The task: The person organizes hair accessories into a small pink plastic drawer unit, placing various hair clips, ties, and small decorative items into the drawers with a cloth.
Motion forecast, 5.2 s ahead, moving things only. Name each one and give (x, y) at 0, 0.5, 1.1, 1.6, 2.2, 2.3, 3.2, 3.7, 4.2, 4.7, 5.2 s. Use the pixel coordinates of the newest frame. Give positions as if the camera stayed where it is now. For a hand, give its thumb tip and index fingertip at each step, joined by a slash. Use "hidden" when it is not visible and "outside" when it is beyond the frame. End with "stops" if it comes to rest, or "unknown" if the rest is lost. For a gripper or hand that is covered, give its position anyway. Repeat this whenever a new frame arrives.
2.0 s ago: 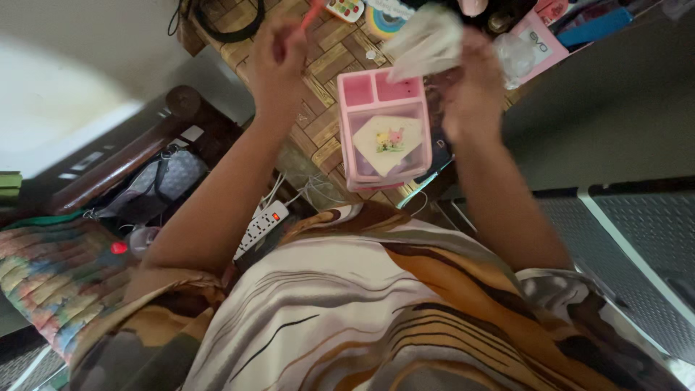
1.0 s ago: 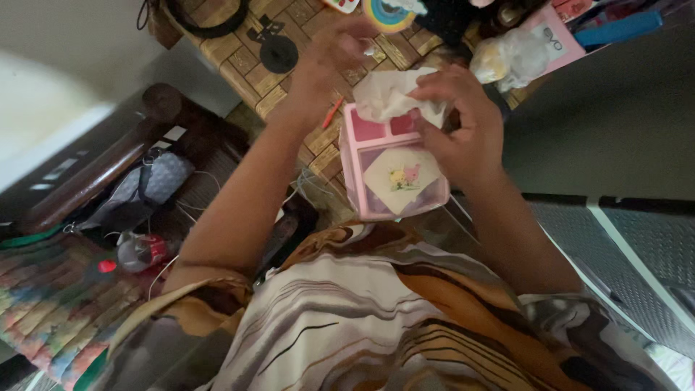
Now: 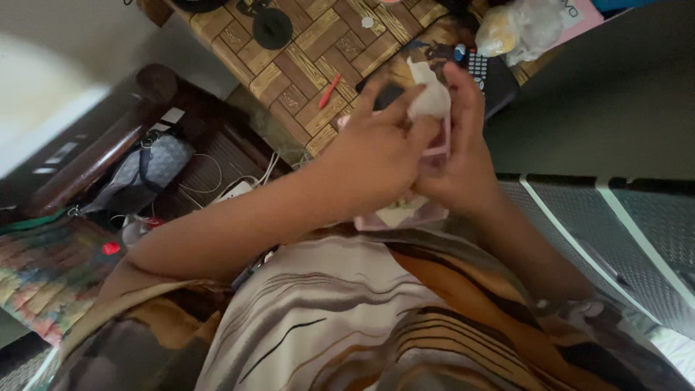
pink plastic drawer unit: (402, 174) (413, 167) (406, 163) (411, 160) (403, 95) (405, 95) (395, 94) stops
white wiping cloth: (428, 96) (381, 59) hidden hidden (362, 78) (399, 67) (328, 91) (331, 89) (326, 87) (325, 85) (417, 168)
small paper card: (400, 211) (400, 211) (400, 211) (400, 211) (400, 211) (400, 211) (400, 211) (407, 101) (405, 90) (550, 47) (478, 80)
left hand: (414, 164)/(424, 131) (364, 125)/(376, 101) (378, 200)/(396, 144) (401, 148)/(413, 125) (367, 128)/(387, 98) (400, 125)/(420, 93) (313, 94)/(324, 84) (315, 92)/(326, 79) (341, 109)/(325, 73) (330, 102)/(321, 74) (419, 184)/(422, 147)
right hand: (396, 166)/(451, 74) (407, 178)/(467, 78) (398, 194)/(453, 97) (401, 158)/(460, 64) (448, 54)/(461, 23) (457, 43)/(465, 15) (415, 142)/(453, 27) (429, 110)/(431, 96) (431, 99)/(425, 95) (558, 46)/(569, 32) (482, 91)/(484, 83)

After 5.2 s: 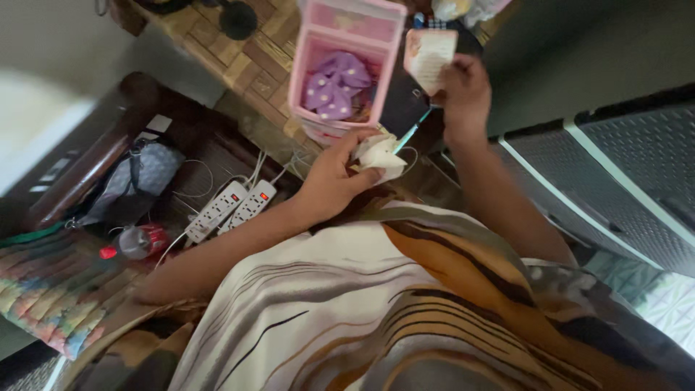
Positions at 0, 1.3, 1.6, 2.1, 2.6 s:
pink plastic drawer unit: (343, 74) (339, 88) (335, 87) (320, 72) (348, 127)
white wiping cloth: (379, 156) (376, 165) (373, 157) (395, 115) hidden
small paper card: (430, 59) (396, 88) (385, 101) hidden hidden
left hand: (382, 172)/(382, 135) (365, 165)/(370, 151) (362, 155)/(366, 139) (360, 127)/(365, 92) unknown
right hand: (446, 71)/(448, 63) (388, 106)/(400, 84) (385, 117)/(397, 89) (408, 104)/(419, 85) (382, 94)/(412, 37)

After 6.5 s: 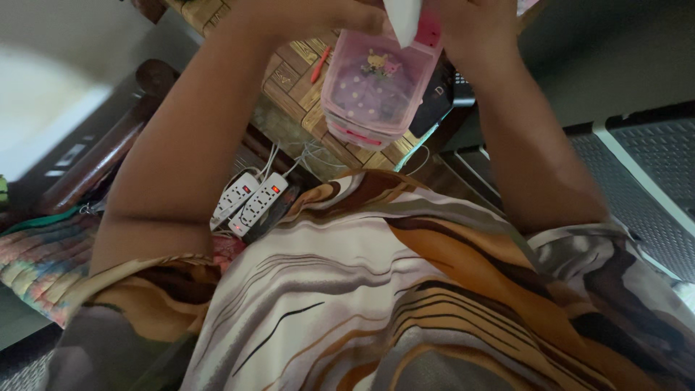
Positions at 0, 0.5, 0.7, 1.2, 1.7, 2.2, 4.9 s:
white wiping cloth: (403, 17) (398, 15) (412, 11) (389, 18) (394, 14) (386, 16) hidden
left hand: (376, 24)/(377, 15) (376, 12)/(365, 8) (372, 10)/(369, 11) (378, 27)/(368, 17) (377, 35)/(364, 20) (372, 27)/(359, 19) unknown

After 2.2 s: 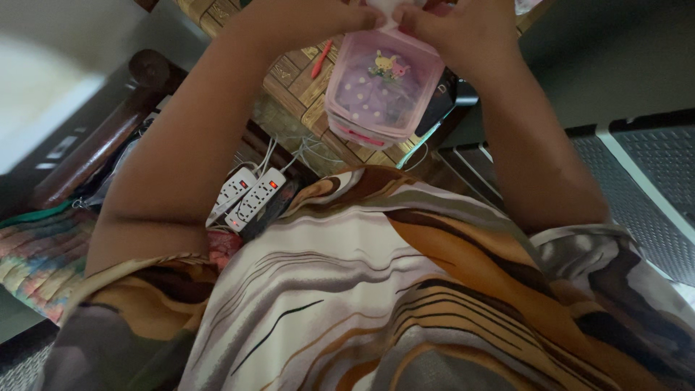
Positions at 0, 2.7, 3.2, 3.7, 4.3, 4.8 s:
pink plastic drawer unit: (382, 80) hidden (386, 77) (382, 77) (388, 73) (408, 63)
white wiping cloth: (389, 10) hidden (394, 13) outside outside (466, 4)

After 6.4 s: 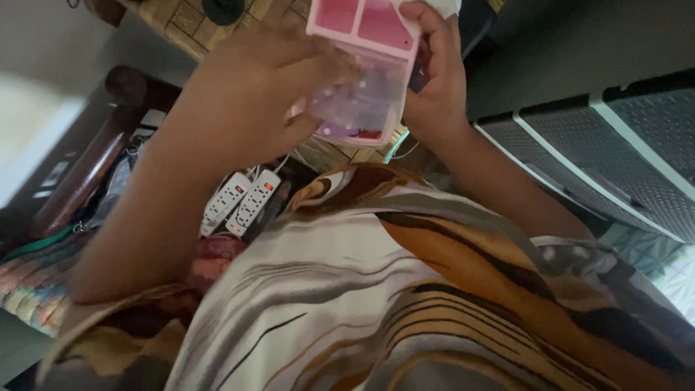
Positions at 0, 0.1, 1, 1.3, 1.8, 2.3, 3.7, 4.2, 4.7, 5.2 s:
pink plastic drawer unit: (364, 72) (366, 74) (369, 88) (369, 90) (367, 101) (373, 107) (362, 61) (354, 67) stops
white wiping cloth: (437, 8) (441, 11) (440, 17) (443, 17) (399, 50) (400, 55) outside outside stops
left hand: (330, 113)/(341, 75) (335, 95)/(353, 68) (347, 100)/(371, 84) (353, 99)/(354, 57) (339, 105)/(318, 47) (338, 95)/(322, 37) outside (355, 2)/outside (356, 3)/outside (361, 13)/outside
right hand: (367, 82)/(408, 18) (366, 82)/(406, 17) (382, 103)/(418, 37) (382, 103)/(418, 36) (373, 95)/(372, 66) (373, 102)/(374, 82) outside (382, 9)/outside (382, 14)/outside (384, 28)/outside

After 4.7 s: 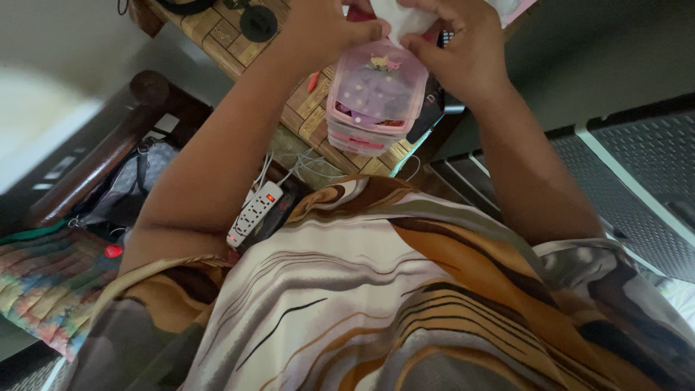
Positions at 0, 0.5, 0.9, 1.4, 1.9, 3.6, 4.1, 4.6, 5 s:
pink plastic drawer unit: (376, 89) (376, 90) (369, 87) (345, 99) (341, 95) (365, 93) stops
white wiping cloth: (404, 17) (404, 19) (410, 16) (386, 24) (370, 25) (397, 17) (402, 19) (414, 34) (384, 23)
thin wooden stick: hidden hidden hidden hidden hidden hidden hidden outside (379, 14)
left hand: (383, 32)/(372, 21) (389, 41)/(382, 11) (381, 47)/(370, 17) (367, 60)/(360, 6) (352, 69)/(349, 19) (381, 46)/(368, 12) (377, 39)/(375, 13) outside outside
right hand: (406, 44)/(408, 9) (408, 56)/(404, 13) (513, 10)/outside outside outside unknown

